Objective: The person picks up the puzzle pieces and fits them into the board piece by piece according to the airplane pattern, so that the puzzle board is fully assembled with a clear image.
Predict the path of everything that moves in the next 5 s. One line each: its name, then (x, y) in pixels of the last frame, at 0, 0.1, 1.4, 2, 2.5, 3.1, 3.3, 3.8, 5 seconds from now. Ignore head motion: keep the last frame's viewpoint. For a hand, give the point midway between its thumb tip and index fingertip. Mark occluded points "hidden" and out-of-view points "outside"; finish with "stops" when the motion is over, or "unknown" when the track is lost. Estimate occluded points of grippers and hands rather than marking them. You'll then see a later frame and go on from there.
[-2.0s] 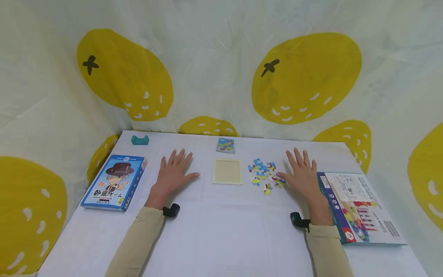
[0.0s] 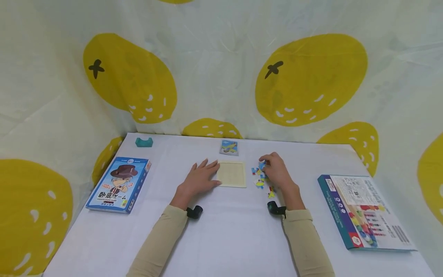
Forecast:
light blue sky corner puzzle piece: (262, 165) (262, 166) (228, 168) (222, 166) stops
blue sky edge puzzle piece: (266, 170) (266, 170) (266, 170) (266, 170) (266, 170) (266, 170) (266, 170) (267, 169) (257, 165)
right hand: (267, 165) (267, 165) (235, 165) (230, 164) (232, 165) (249, 164) (259, 164) (270, 169) (263, 164)

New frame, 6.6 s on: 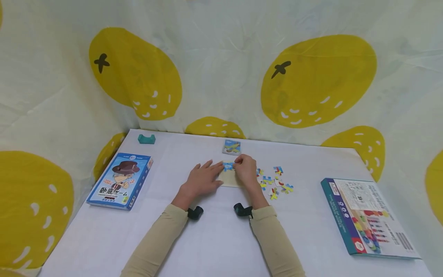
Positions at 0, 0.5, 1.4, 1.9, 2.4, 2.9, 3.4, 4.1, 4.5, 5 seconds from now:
blue and red corner puzzle piece: (278, 170) (278, 170) (278, 170) (278, 170) (279, 169) (279, 168) (279, 169) (276, 168) (274, 165) (256, 161)
right hand: (239, 163) (238, 164) (240, 167) (245, 166) (265, 165) (283, 169) (284, 170) (280, 168) (277, 167) (261, 162)

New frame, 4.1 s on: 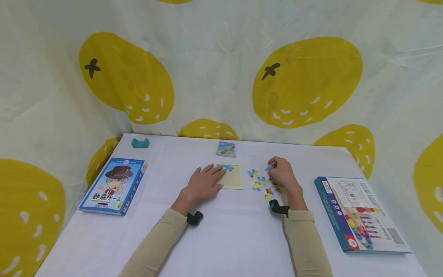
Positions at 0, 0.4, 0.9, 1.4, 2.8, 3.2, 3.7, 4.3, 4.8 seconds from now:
blue and red corner puzzle piece: (270, 168) (267, 166) (250, 162) (237, 165) (235, 167) stops
right hand: (274, 168) (270, 168) (255, 163) (242, 164) (241, 169) (240, 171) (241, 172) (256, 167) (260, 170)

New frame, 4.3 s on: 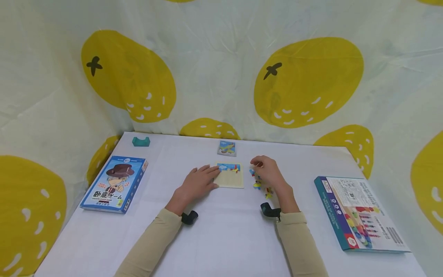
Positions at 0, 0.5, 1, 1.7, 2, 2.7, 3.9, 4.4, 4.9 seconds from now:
blue and yellow edge puzzle piece: (261, 179) (261, 179) (261, 179) (262, 178) (262, 179) (235, 176) (221, 174) stops
right hand: (257, 166) (260, 170) (265, 172) (267, 180) (268, 179) (241, 174) (228, 171) stops

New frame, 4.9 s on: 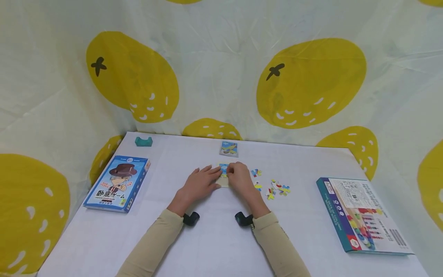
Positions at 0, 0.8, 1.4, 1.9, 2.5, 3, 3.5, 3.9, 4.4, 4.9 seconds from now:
yellow airplane center puzzle piece: (285, 189) (285, 189) hidden hidden (284, 186) (284, 187) (276, 182) (260, 178) (242, 176) (233, 174)
right hand: (232, 175) (256, 168) (269, 170) (276, 174) (286, 188) (288, 191) (282, 181) (267, 177) (247, 173) (237, 168)

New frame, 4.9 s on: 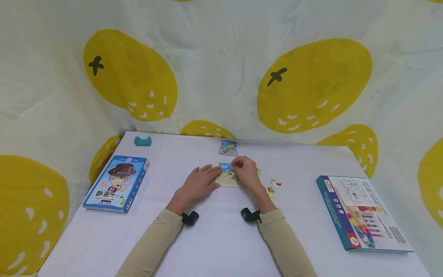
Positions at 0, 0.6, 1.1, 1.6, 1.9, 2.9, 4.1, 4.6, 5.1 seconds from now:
blue multicolored edge puzzle piece: (256, 171) (256, 171) (256, 171) (256, 171) (256, 171) hidden (255, 172) (250, 168) (242, 170)
right hand: (236, 167) (234, 166) (236, 169) (233, 174) (231, 175) (241, 172) (258, 175) (256, 169) (246, 169)

